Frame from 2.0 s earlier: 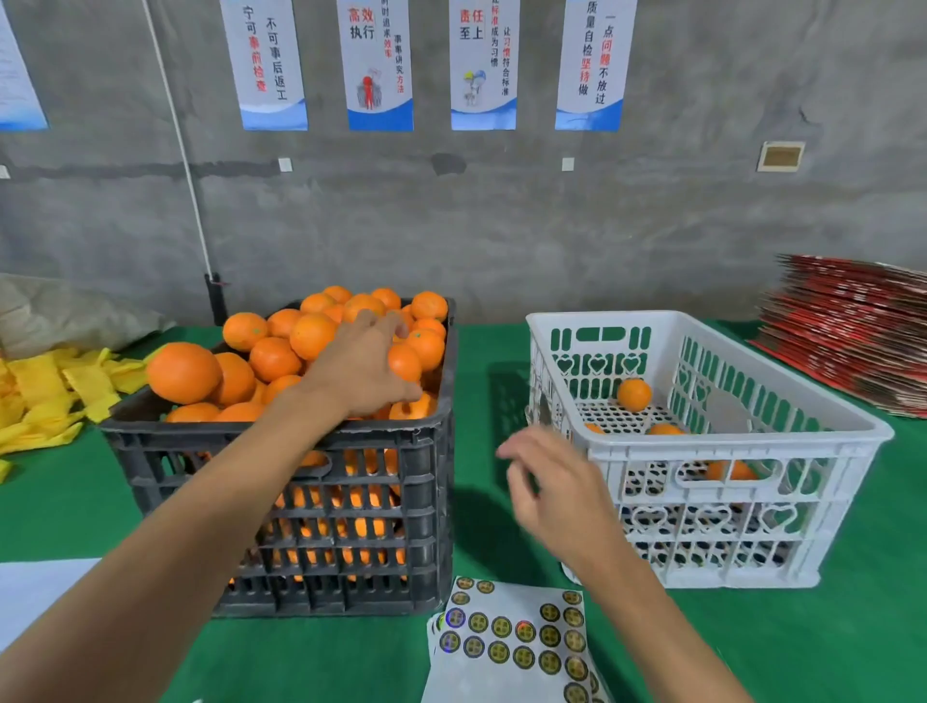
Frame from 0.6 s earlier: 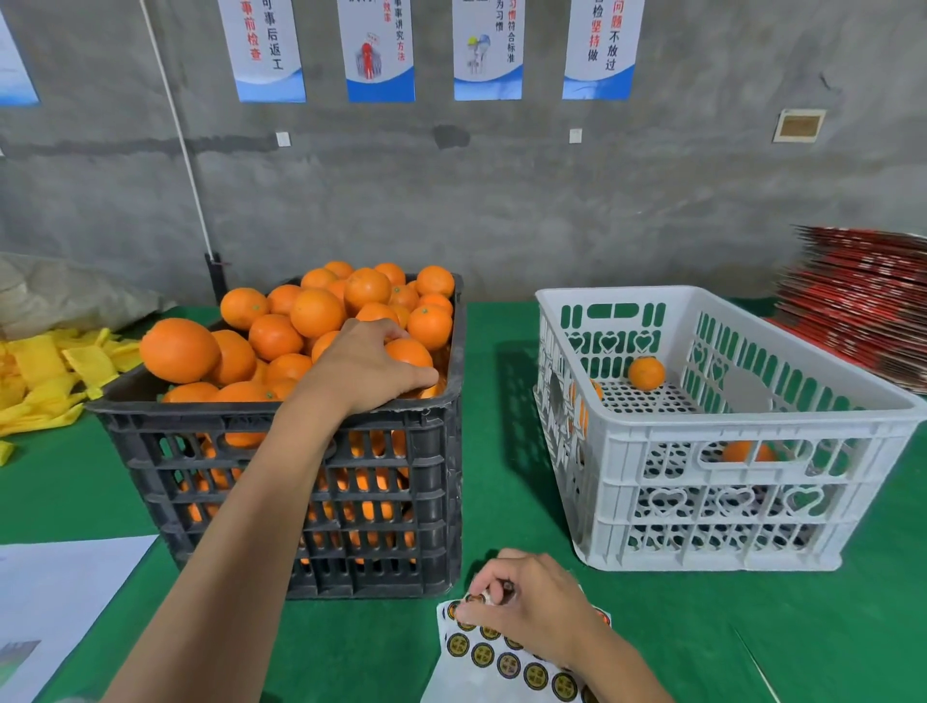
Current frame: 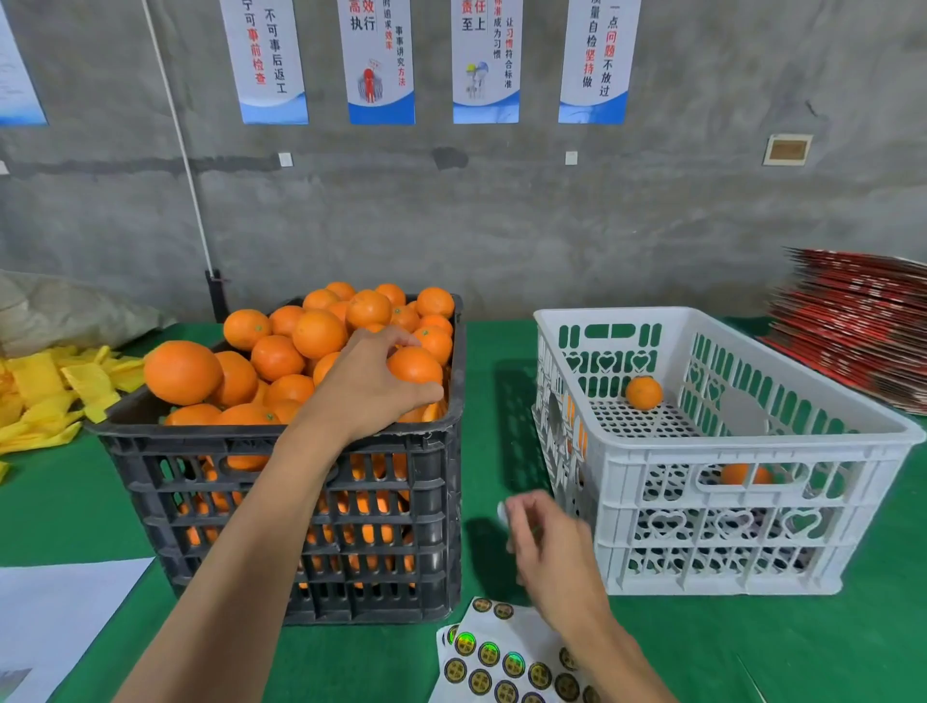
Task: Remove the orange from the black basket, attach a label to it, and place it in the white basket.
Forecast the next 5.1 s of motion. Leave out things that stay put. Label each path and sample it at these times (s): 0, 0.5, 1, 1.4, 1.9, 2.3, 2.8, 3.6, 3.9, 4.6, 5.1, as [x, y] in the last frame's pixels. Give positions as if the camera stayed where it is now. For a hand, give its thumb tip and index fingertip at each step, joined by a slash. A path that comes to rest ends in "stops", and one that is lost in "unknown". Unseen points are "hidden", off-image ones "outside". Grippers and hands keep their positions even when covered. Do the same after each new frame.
orange: [414, 370] [422, 347] [613, 364] [659, 509] stops
orange: hidden hidden hidden [334, 316] [387, 377] [382, 375] [378, 373] [379, 374] [386, 371] [464, 339] [618, 376]
sheet of round stickers: [510, 662] [510, 662] [510, 662] [510, 662] [496, 665] [479, 663] [469, 657] [490, 651] stops
round sticker: hidden hidden hidden hidden hidden hidden [487, 622] [486, 567] [495, 399] hidden hidden
left hand: [439, 387]/[423, 340] [454, 373]/[443, 313] [350, 344]/[331, 302] [368, 344]/[327, 300] [422, 398]/[401, 354] [411, 394]/[387, 348] [411, 394]/[386, 346] [409, 393]/[384, 344] [416, 391]/[393, 342] [444, 365]/[456, 317] [395, 372]/[386, 321]
right hand: [515, 506]/[506, 522] [454, 330]/[442, 341] [615, 378]/[617, 353] [518, 423]/[512, 413] [467, 617]/[473, 588] [450, 616]/[467, 627] [444, 625]/[444, 615] [497, 557]/[494, 580] [508, 392]/[506, 409] [436, 335]/[486, 316] [630, 376]/[638, 334]

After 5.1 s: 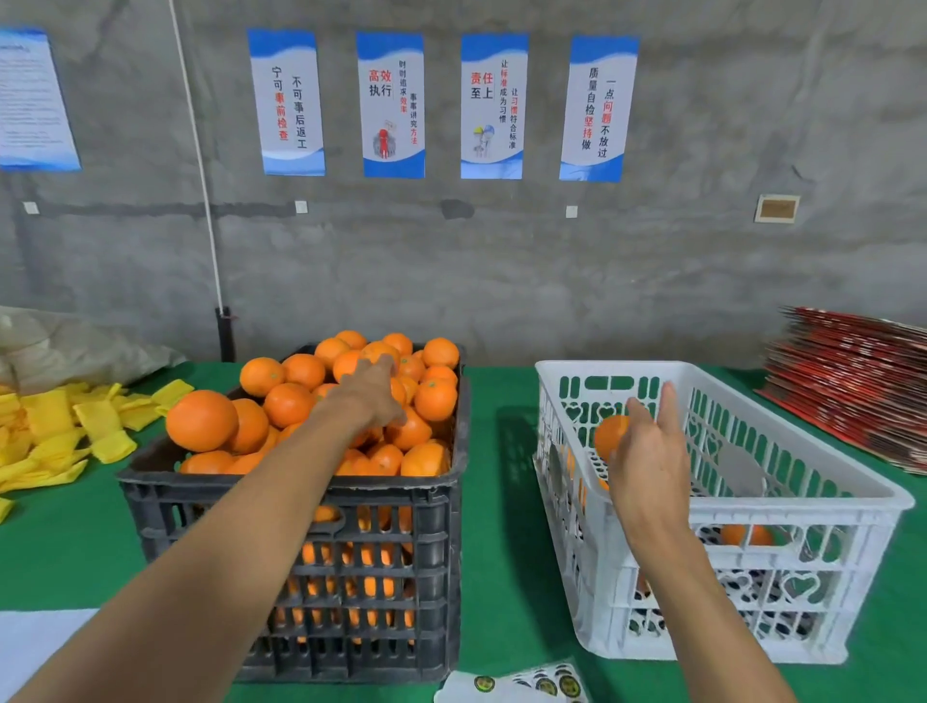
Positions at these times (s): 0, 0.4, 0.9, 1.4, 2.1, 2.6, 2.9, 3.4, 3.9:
orange: [614, 436] [609, 455] [602, 483] stops
orange: hidden [399, 403] [415, 426] [408, 424] [412, 423] [411, 421] [415, 422] [419, 418] [563, 399]
sheet of round stickers: [500, 689] [500, 689] [500, 689] outside [497, 700] outside outside stops
round sticker: hidden hidden hidden hidden hidden [500, 628] [513, 555] hidden hidden
left hand: [402, 422]/[394, 372] [399, 430]/[389, 371] [440, 450]/[419, 399] [431, 440]/[408, 393] [437, 443]/[411, 390] [436, 443]/[412, 391] [443, 441]/[415, 389] [459, 435]/[441, 405] [435, 395]/[437, 361]
right hand: [627, 435]/[634, 393] [575, 467]/[562, 449] [493, 645]/[489, 645] [470, 687]/[470, 668] [489, 573]/[499, 592] [499, 609]/[511, 629] [523, 550]/[517, 558] [457, 395]/[455, 440] [559, 399]/[578, 392]

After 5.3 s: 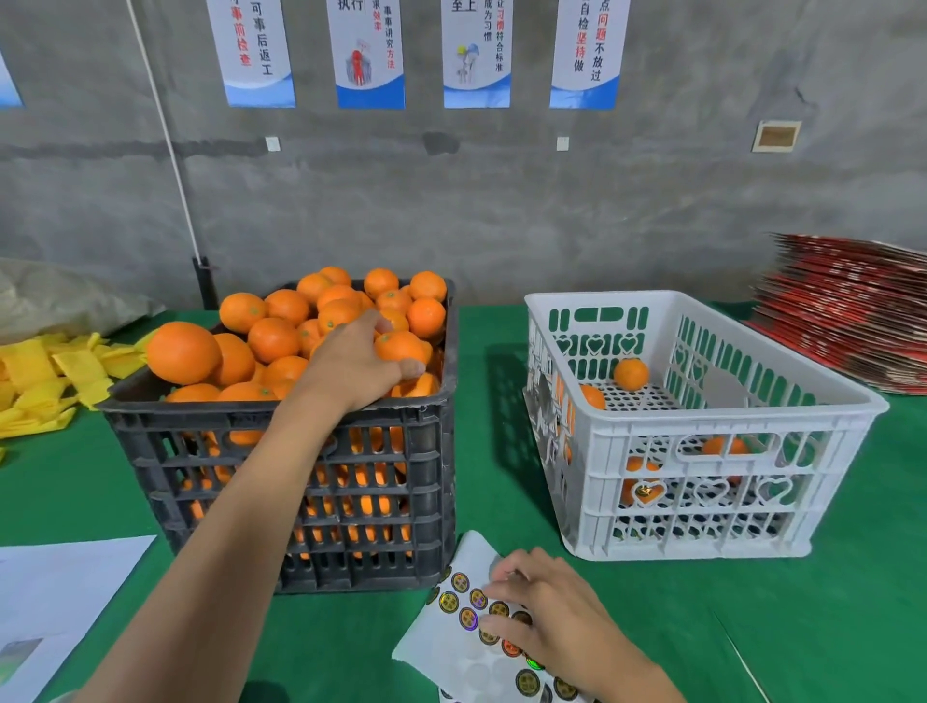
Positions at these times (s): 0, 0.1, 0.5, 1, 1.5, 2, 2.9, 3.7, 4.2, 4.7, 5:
orange: [401, 351] [398, 350] [397, 349] [396, 348] [396, 348] [411, 340] [513, 325] [634, 405] stops
orange: hidden hidden hidden hidden hidden hidden hidden [254, 354] [400, 370] [394, 372] [391, 368]
sheet of round stickers: [478, 623] [478, 623] [472, 626] [472, 628] [477, 634] [493, 617] [493, 617] [493, 617] [491, 653] [493, 654] [491, 644]
left hand: [421, 362]/[391, 329] [421, 361]/[389, 327] [421, 363]/[389, 326] [421, 363]/[389, 326] [420, 362]/[387, 324] [435, 356]/[404, 316] [414, 370]/[422, 323] [291, 366]/[291, 339] [417, 359]/[414, 334] [415, 363]/[409, 335] [416, 367]/[412, 336]
right hand: [478, 618]/[477, 582] [474, 625]/[473, 584] [466, 629]/[473, 598] [462, 619]/[461, 586] [467, 612]/[461, 593] [508, 503]/[501, 518] [499, 337]/[542, 294] [513, 445]/[500, 432] [449, 646]/[451, 592] [460, 613]/[457, 606] [469, 596]/[464, 604]

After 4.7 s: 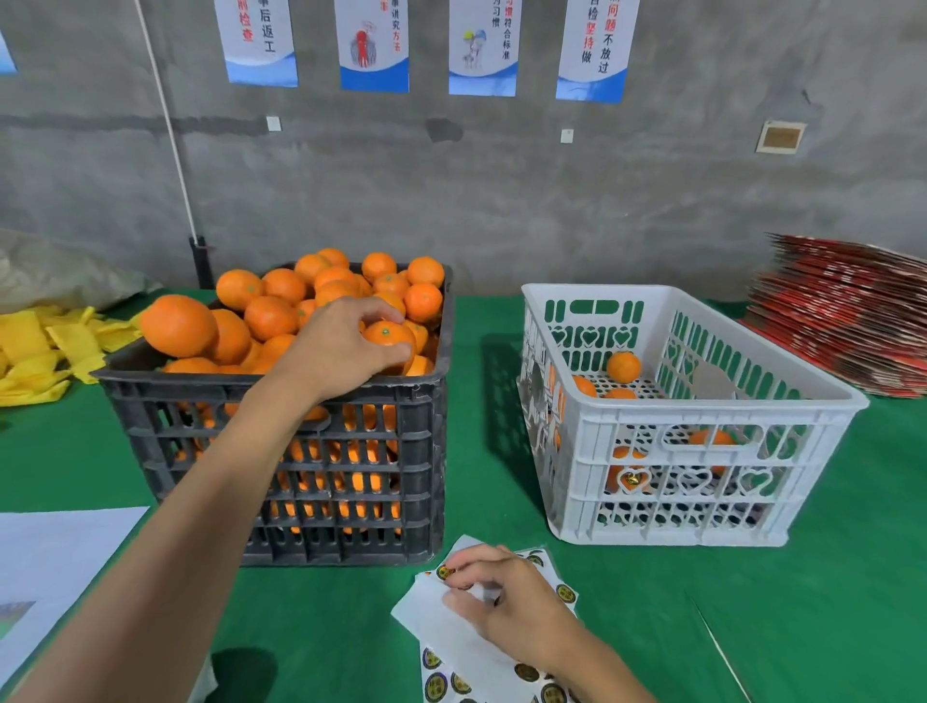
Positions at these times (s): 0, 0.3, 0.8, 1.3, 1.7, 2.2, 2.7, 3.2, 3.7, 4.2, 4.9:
orange: [388, 344] [387, 341] [407, 302] [462, 303] [563, 364] [677, 435] stops
orange: hidden hidden hidden hidden hidden hidden [400, 340] [399, 339] [402, 342] [418, 326] [544, 394]
sheet of round stickers: [475, 623] [474, 614] [481, 601] [481, 601] [481, 601] [481, 601] [478, 622] [469, 614] [478, 571] stops
left hand: [410, 344]/[405, 316] [411, 348]/[408, 318] [428, 312]/[420, 272] [418, 267]/[438, 250] [364, 383]/[347, 386] [430, 352]/[410, 350] [432, 362]/[418, 364] [434, 361]/[418, 366] [420, 285]/[416, 311] [413, 266]/[423, 301] [410, 374]/[429, 348]
right hand: [446, 589]/[443, 582] [455, 573]/[450, 581] [450, 291]/[448, 294] [434, 322]/[489, 276] [565, 346]/[554, 316] [455, 502]/[455, 500] [436, 580]/[437, 565] [457, 556]/[473, 579] [447, 297]/[459, 326] [387, 351]/[430, 279] [568, 379]/[553, 348]

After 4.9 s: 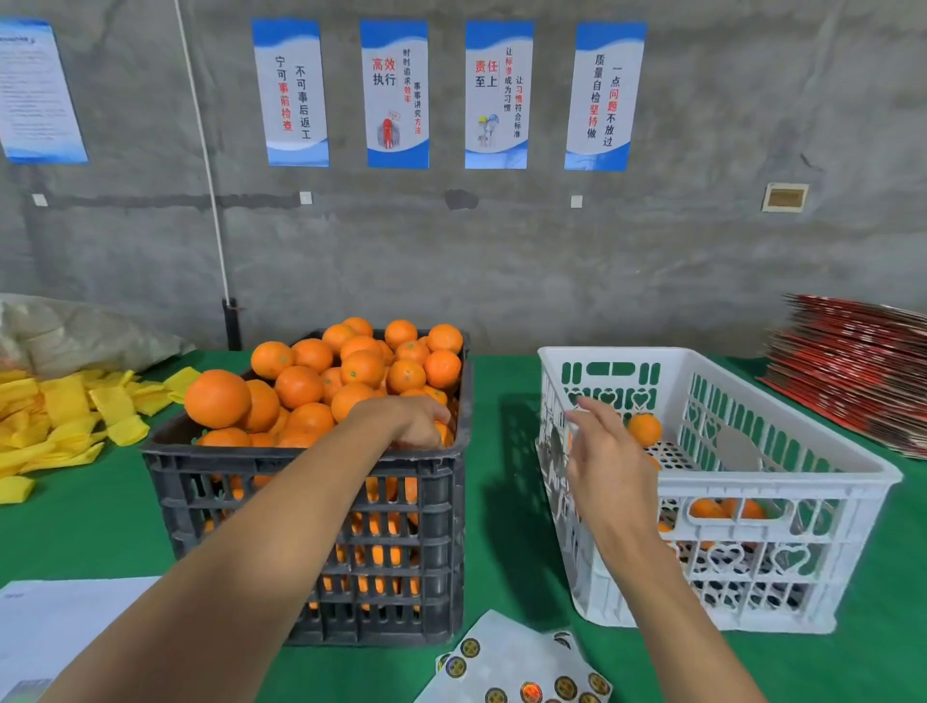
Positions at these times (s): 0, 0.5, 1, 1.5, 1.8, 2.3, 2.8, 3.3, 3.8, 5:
orange: [563, 464] [648, 509] stops
orange: [436, 432] [421, 419] [417, 415] [417, 415] [416, 415] [416, 414] [421, 388] [436, 380] [637, 385] hidden
large orange: [217, 399] [217, 399] [217, 399] [217, 399] [217, 399] [217, 399] [217, 399] [217, 399] [240, 398] [409, 416]
sheet of round stickers: [510, 667] outside outside outside outside outside [518, 650] [518, 650] [518, 650] outside
round sticker: hidden hidden hidden hidden hidden [482, 636] [508, 441] hidden hidden hidden
left hand: [430, 443]/[448, 416] [441, 435]/[433, 395] [440, 434]/[430, 393] [439, 434]/[428, 392] [438, 434]/[429, 392] [437, 434]/[427, 390] [451, 401]/[428, 359] [441, 399]/[437, 343] [257, 397]/[251, 366] [416, 422]/[411, 414]
right hand: [587, 450]/[571, 418] [460, 645]/[456, 613] [471, 642]/[465, 650] [480, 639]/[470, 640] [466, 641]/[467, 646] [480, 638]/[477, 656] [518, 437]/[510, 440] [421, 381]/[444, 360] [625, 416]/[621, 376] [459, 692]/[456, 672]

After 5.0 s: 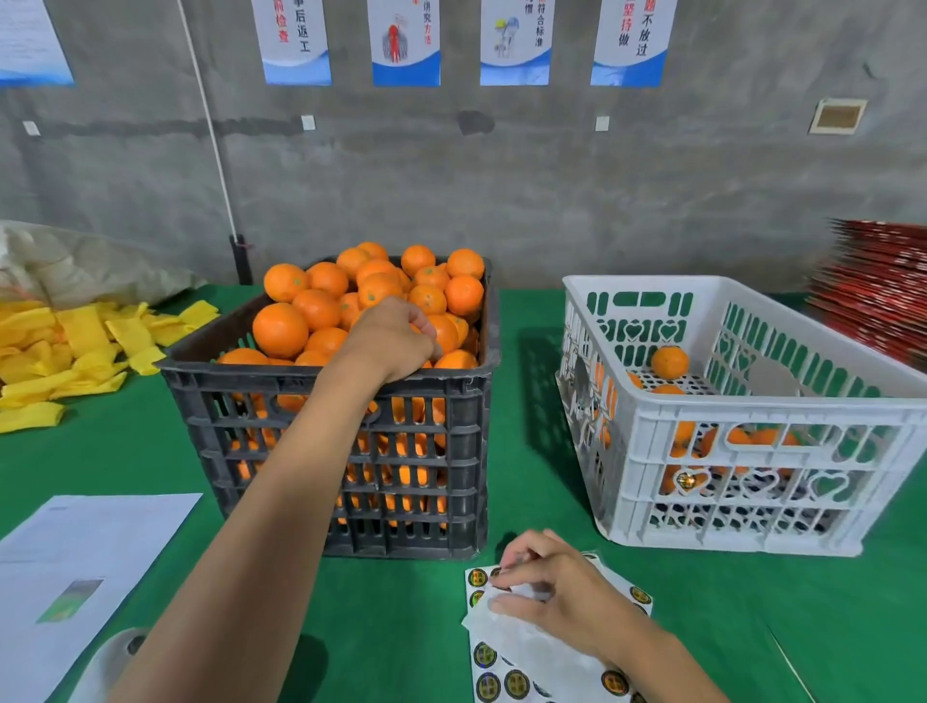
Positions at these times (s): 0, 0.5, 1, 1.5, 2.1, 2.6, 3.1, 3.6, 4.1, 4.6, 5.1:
large orange: [435, 336] [434, 333] [441, 312] [501, 286] hidden hidden hidden hidden hidden hidden hidden
orange: hidden hidden hidden hidden [378, 281] [460, 329] stops
sheet of round stickers: [543, 638] [535, 623] [555, 560] [555, 560] [555, 560] [555, 560] [559, 625] [552, 623] [543, 608] stops
left hand: [441, 345]/[436, 337] [437, 346]/[436, 336] [466, 278]/[463, 277] [487, 247]/[488, 259] [400, 323]/[383, 292] [483, 338]/[456, 302] [476, 348]/[458, 311] [477, 344]/[455, 306] stops
right hand: [488, 599]/[484, 582] [500, 570]/[491, 572] [542, 324]/[540, 332] [472, 331]/[529, 263] [620, 351]/[630, 299] [544, 458]/[535, 436] [502, 623]/[503, 556] [506, 595]/[509, 572] [502, 609]/[513, 585] [498, 608]/[504, 564] [514, 592]/[516, 588]

